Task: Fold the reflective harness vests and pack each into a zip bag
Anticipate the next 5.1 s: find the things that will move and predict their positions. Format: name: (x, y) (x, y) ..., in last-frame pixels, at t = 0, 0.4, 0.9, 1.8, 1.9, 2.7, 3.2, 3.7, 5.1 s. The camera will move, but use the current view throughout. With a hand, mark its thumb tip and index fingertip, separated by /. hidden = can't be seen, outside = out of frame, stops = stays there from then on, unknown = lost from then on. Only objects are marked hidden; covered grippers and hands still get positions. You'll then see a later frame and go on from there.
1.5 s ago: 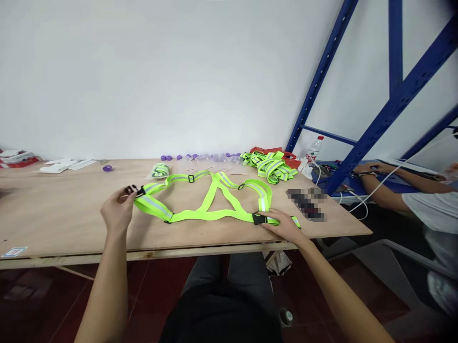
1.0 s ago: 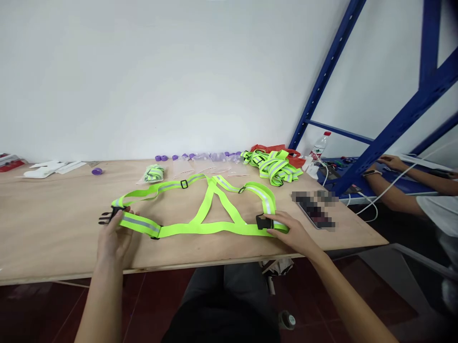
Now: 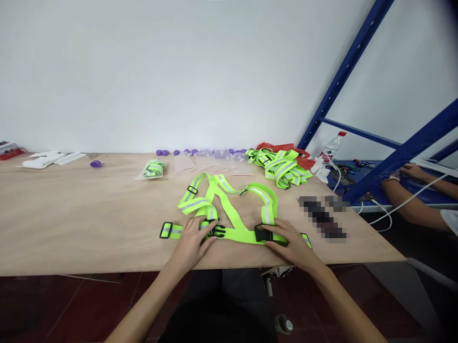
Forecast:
neon yellow reflective harness vest: (229, 210) (226, 209) (216, 212) (221, 209) (221, 210) (223, 207) (224, 207) (225, 207) (220, 204)
left hand: (215, 237)/(219, 223) (220, 251)/(224, 229) stops
right hand: (265, 241)/(260, 228) (234, 214)/(228, 205) (192, 188)/(186, 184) (214, 177)/(201, 176) (212, 181)/(199, 181) (211, 166)/(212, 162) (221, 167)/(226, 172) (228, 164)/(230, 166) (199, 167)/(200, 164)

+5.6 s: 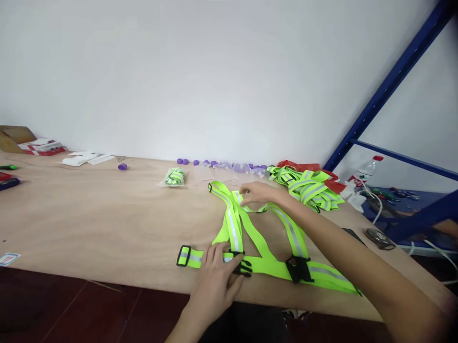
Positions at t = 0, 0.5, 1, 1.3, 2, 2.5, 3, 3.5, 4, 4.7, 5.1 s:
left hand: (239, 275)/(246, 257) (238, 275)/(245, 257) (238, 275)/(243, 256) (237, 276)/(243, 256) (237, 263)/(239, 247) (235, 264)/(238, 249) (237, 268)/(241, 255) (231, 249)/(230, 238) (246, 256)/(245, 241) (255, 266)/(257, 250) (261, 274)/(262, 255)
right hand: (239, 203)/(239, 196) (251, 185)/(251, 186) unknown

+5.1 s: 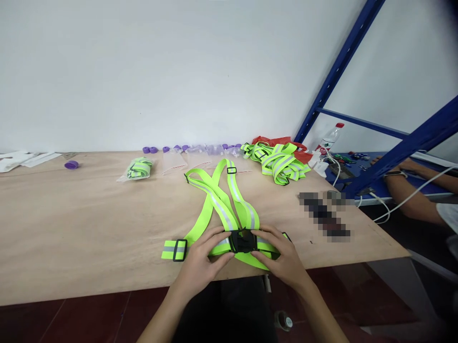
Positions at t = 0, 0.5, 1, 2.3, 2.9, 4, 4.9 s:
neon yellow reflective harness vest: (228, 213) (228, 214) (227, 214) (227, 215) (226, 216) (220, 214) (217, 223)
left hand: (230, 252)/(232, 234) (225, 246)/(227, 229) (225, 245)/(226, 230) (233, 249)/(233, 228) (180, 262)/(191, 247) (150, 256)/(159, 233) (162, 277)/(168, 243)
right hand: (254, 248)/(251, 232) (262, 242)/(260, 228) (259, 242)/(255, 228) (251, 246)/(249, 229) (286, 249)/(281, 227) (287, 241)/(283, 224) (282, 246)/(277, 228)

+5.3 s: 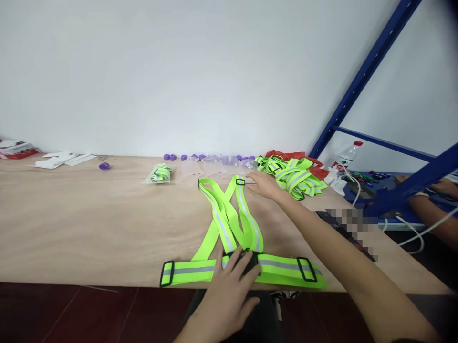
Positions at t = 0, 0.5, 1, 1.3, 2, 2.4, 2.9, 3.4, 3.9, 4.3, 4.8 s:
neon yellow reflective harness vest: (230, 232) (229, 233) (229, 231) (229, 230) (232, 232) (233, 230) (234, 232) (234, 232) (237, 230) (237, 227) (237, 221)
left hand: (257, 298)/(264, 267) (261, 309)/(261, 271) (261, 305)/(261, 269) (260, 304)/(261, 270) (260, 304)/(261, 268) (252, 277)/(259, 267) (215, 290)/(223, 252) (169, 281)/(171, 254) (173, 281)/(177, 253) (177, 278)/(184, 258) (178, 268)/(187, 251)
right hand: (249, 186)/(246, 179) (241, 184)/(240, 182) (202, 187)/(197, 186) (209, 180)/(206, 182) (220, 179)/(217, 177) (217, 182)/(217, 177) (248, 198)/(241, 188) (254, 299)/(242, 291) (243, 274)/(241, 259) (244, 268)/(242, 249) (245, 256)/(242, 243)

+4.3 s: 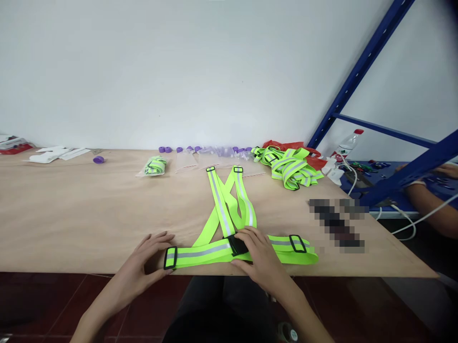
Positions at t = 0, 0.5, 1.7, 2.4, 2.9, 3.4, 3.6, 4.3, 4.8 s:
neon yellow reflective harness vest: (228, 217) (229, 211) (237, 211) stops
left hand: (170, 266)/(177, 247) (171, 257)/(180, 241) (224, 220)/(219, 208) (265, 247)/(268, 233) (264, 247)/(265, 238) (265, 257)/(265, 233) (265, 257)/(264, 232) (267, 257)/(266, 234) (266, 257)/(267, 237)
right hand: (235, 256)/(234, 239) (237, 245)/(234, 232) (223, 267)/(223, 243) (249, 275)/(238, 263) (291, 244)/(285, 230) (279, 242)/(275, 221) (280, 237)/(279, 222) (285, 229)/(283, 217) (288, 230)/(286, 218)

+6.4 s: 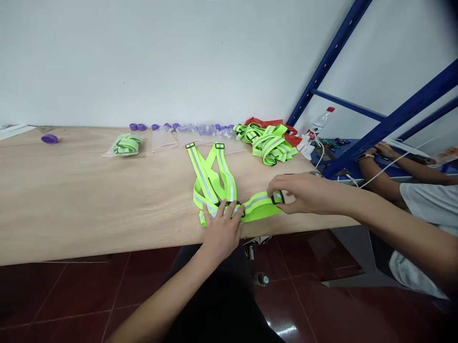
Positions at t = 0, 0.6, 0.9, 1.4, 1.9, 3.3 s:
left hand: (241, 221)/(245, 206) (245, 223)/(246, 207) (241, 218)/(243, 211) (236, 215)/(239, 210) (237, 220)/(240, 210) (242, 227)/(238, 214)
right hand: (281, 204)/(272, 201) (271, 219)/(267, 214) (274, 217)/(270, 213) (287, 214)/(284, 212) (277, 207)/(270, 201) (222, 223)/(213, 207)

